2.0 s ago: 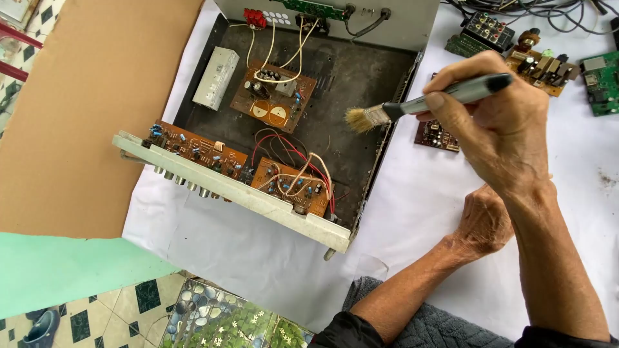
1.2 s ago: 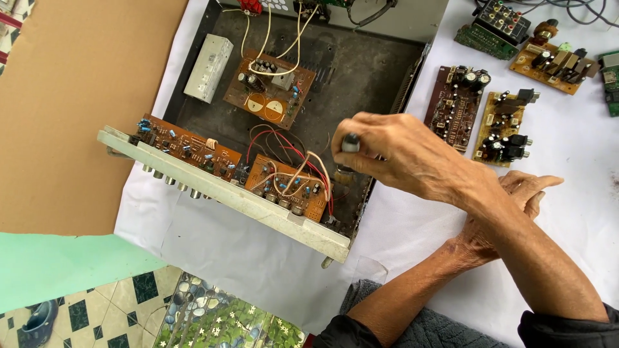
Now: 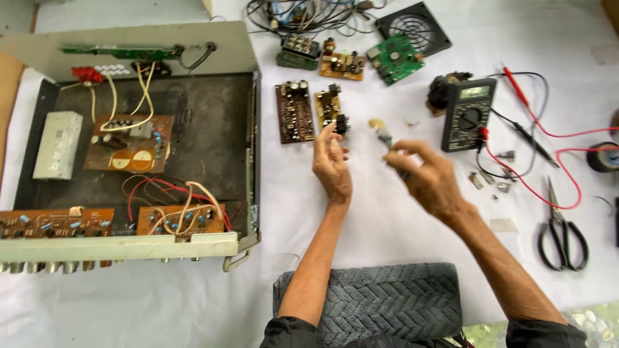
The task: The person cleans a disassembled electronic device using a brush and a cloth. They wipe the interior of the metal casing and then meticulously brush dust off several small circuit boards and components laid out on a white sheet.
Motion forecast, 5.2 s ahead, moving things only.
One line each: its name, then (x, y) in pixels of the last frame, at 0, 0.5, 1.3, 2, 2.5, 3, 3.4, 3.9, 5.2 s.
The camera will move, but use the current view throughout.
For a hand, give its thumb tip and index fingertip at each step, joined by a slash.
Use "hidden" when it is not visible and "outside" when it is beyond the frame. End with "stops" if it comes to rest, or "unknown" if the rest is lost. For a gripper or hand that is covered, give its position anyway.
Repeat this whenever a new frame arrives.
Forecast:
paintbrush with black handle: (392, 148) (391, 146) (390, 180) (395, 171) stops
black digital multimeter: (468, 115) (468, 115) (468, 115) (468, 115) (468, 115) (525, 79) (532, 81) (554, 93) (554, 93)
small metal parts: (495, 177) (495, 177) (495, 177) (495, 177) (495, 177) (495, 177) (495, 177) (481, 176) (521, 169)
right hand: (395, 162)/(385, 159) (397, 170)/(387, 163) (407, 207)/(388, 193) (387, 223)/(397, 184) (460, 139)/(508, 103) (493, 106)/(563, 62) (519, 105)/(547, 69) (466, 183)/(487, 153) (501, 185)/(510, 185)

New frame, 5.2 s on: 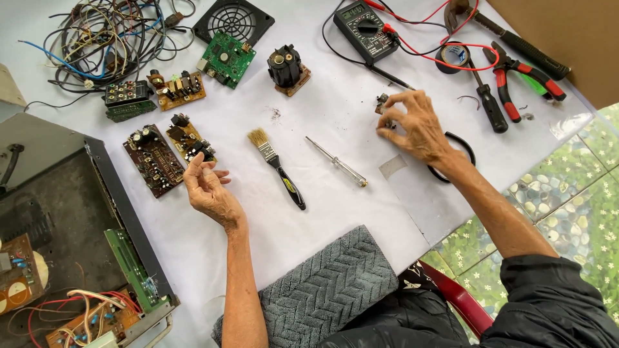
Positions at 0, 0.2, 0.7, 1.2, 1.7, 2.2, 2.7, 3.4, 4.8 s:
paintbrush with black handle: (278, 168) (278, 168) (278, 168) (278, 168) (278, 168) (278, 168) (278, 168) (278, 168) (257, 160)
small metal parts: (385, 108) (385, 102) (388, 99) stops
black cylindrical component on small board: (287, 70) (287, 70) (287, 70) (291, 59) (300, 44) stops
black-handled scissors: (451, 153) (451, 153) (451, 153) (451, 153) (451, 153) (451, 153) (438, 140) (455, 126) (455, 126)
left hand: (204, 169)/(201, 156) (204, 169)/(201, 157) (204, 170)/(204, 155) (206, 170)/(203, 155) (205, 169)/(204, 154) (207, 167)/(204, 155) (207, 167)/(204, 156) (208, 167)/(204, 155) (258, 163)/(277, 158)
right hand: (376, 131)/(384, 127) (381, 118)/(385, 112) (333, 94)/(334, 70) (292, 64)/(293, 35) (312, 64)/(315, 26) (387, 124)/(382, 112) (434, 158)/(433, 141) (394, 130)/(391, 123) (270, 188)/(262, 165)

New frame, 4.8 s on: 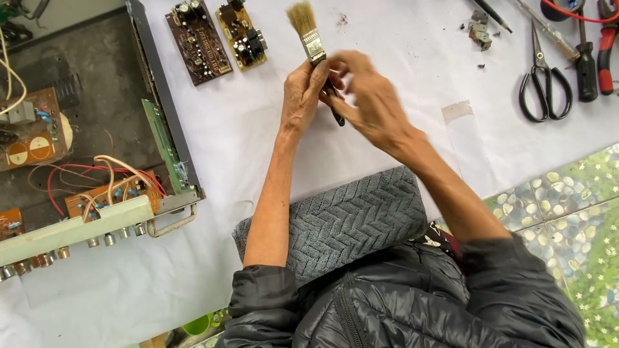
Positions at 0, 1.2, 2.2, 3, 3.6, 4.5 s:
paintbrush with black handle: (318, 64) (245, 118) (249, 122) (233, 121) (237, 122) (230, 123)
grey herringbone cloth: (334, 222) (366, 195) (348, 14) (540, 154) outside (562, 232)
left hand: (326, 61)/(341, 67) (251, 121)/(269, 116) (252, 120)/(270, 115) (237, 119)/(255, 113) (242, 119)/(258, 114) (233, 119)/(248, 112)
right hand: (327, 98)/(328, 66) (380, 163)/(374, 156) (360, 12)/outside (574, 146)/(529, 119) outside/(474, 14) (585, 219)/(547, 205)

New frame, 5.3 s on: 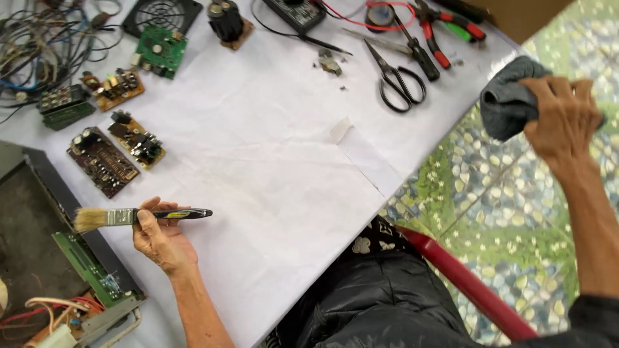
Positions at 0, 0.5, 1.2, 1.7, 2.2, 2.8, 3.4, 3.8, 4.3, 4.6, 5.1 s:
paintbrush with black handle: (143, 217) (144, 213) (77, 309) outside (217, 323) (225, 294) (191, 316) (207, 290) (213, 138) (209, 139) (254, 133)
grey herringbone cloth: (517, 97) (320, 165) (262, 127) (300, 257) (289, 214) (249, 238) (276, 257) (282, 263) (295, 250) stops
left hand: (142, 213)/(156, 201) (141, 210)/(156, 199) (87, 304)/(119, 284) outside (227, 309)/(241, 291) (237, 296)/(250, 298) (202, 319)/(196, 315) (214, 293)/(221, 292) (216, 131)/(233, 120) (207, 137)/(220, 126) (209, 143)/(185, 132)
right hand: (546, 115)/(525, 81) (337, 165)/(310, 156) (282, 137)/(253, 113) (297, 280)/(282, 266) (299, 232)/(273, 197) (254, 242)/(253, 242) (336, 209)/(322, 162) (298, 258)/(272, 221) (266, 159)/(256, 126) (236, 153)/(236, 151) (272, 135)/(275, 137)

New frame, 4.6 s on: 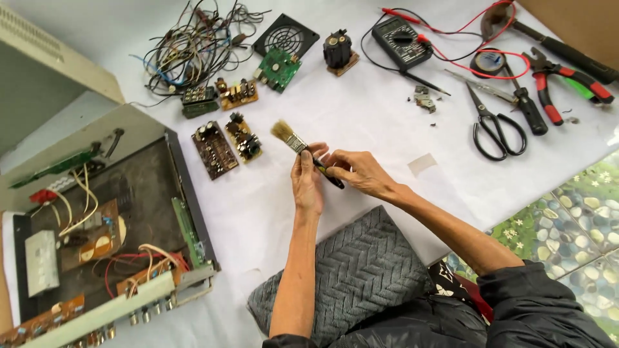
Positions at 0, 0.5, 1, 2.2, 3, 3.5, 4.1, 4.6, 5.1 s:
paintbrush with black handle: (309, 155) (343, 160) (342, 167) stops
black digital multimeter: (401, 42) (401, 42) (398, 38) (347, 61) (347, 69) stops
red test probe with lead: (402, 15) (402, 15) (402, 15) (402, 15) (402, 15) (405, 25) (389, 63) stops
left hand: (305, 152)/(316, 144) (304, 156)/(287, 144) (310, 158)/(298, 144) (308, 159)/(301, 146) (300, 160)/(293, 149) (300, 162)/(295, 150) (301, 161)/(295, 151) (286, 165)/(277, 154) (275, 173)/(257, 168)
right hand: (324, 170)/(324, 168) (358, 160)/(360, 162) (386, 55)/(406, 20) (334, 84)/(360, 30) (429, 66)/(426, 65) (439, 40)/(432, 39) (451, 78)/(446, 73) (302, 137)/(299, 135) (248, 161)/(216, 122)

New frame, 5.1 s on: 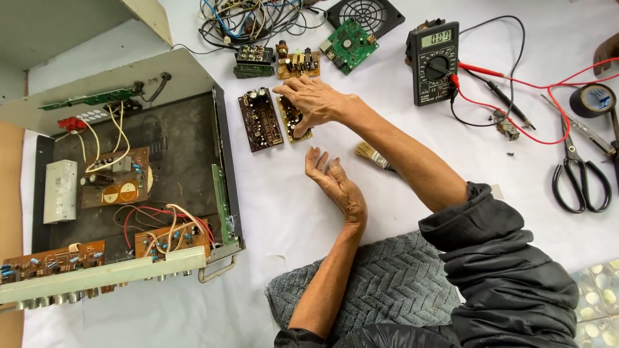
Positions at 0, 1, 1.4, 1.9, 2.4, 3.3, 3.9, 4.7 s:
paintbrush with black handle: (379, 159) (450, 167) (464, 181) stops
narrow yellow circuit board: (294, 118) (331, 120) stops
left hand: (330, 162)/(309, 151) (332, 162)/(319, 147) (356, 180)/(352, 159) outside/(371, 297) outside/(339, 307) (353, 344)/(348, 291) (350, 338)/(341, 284) (347, 340)/(334, 289)
right hand: (296, 139)/(271, 88) (446, 181)/(439, 153) (389, 320)/(368, 277) (401, 332)/(374, 283) (424, 310)/(403, 282) (376, 320)/(358, 284) (368, 318)/(351, 277) (378, 315)/(366, 272)

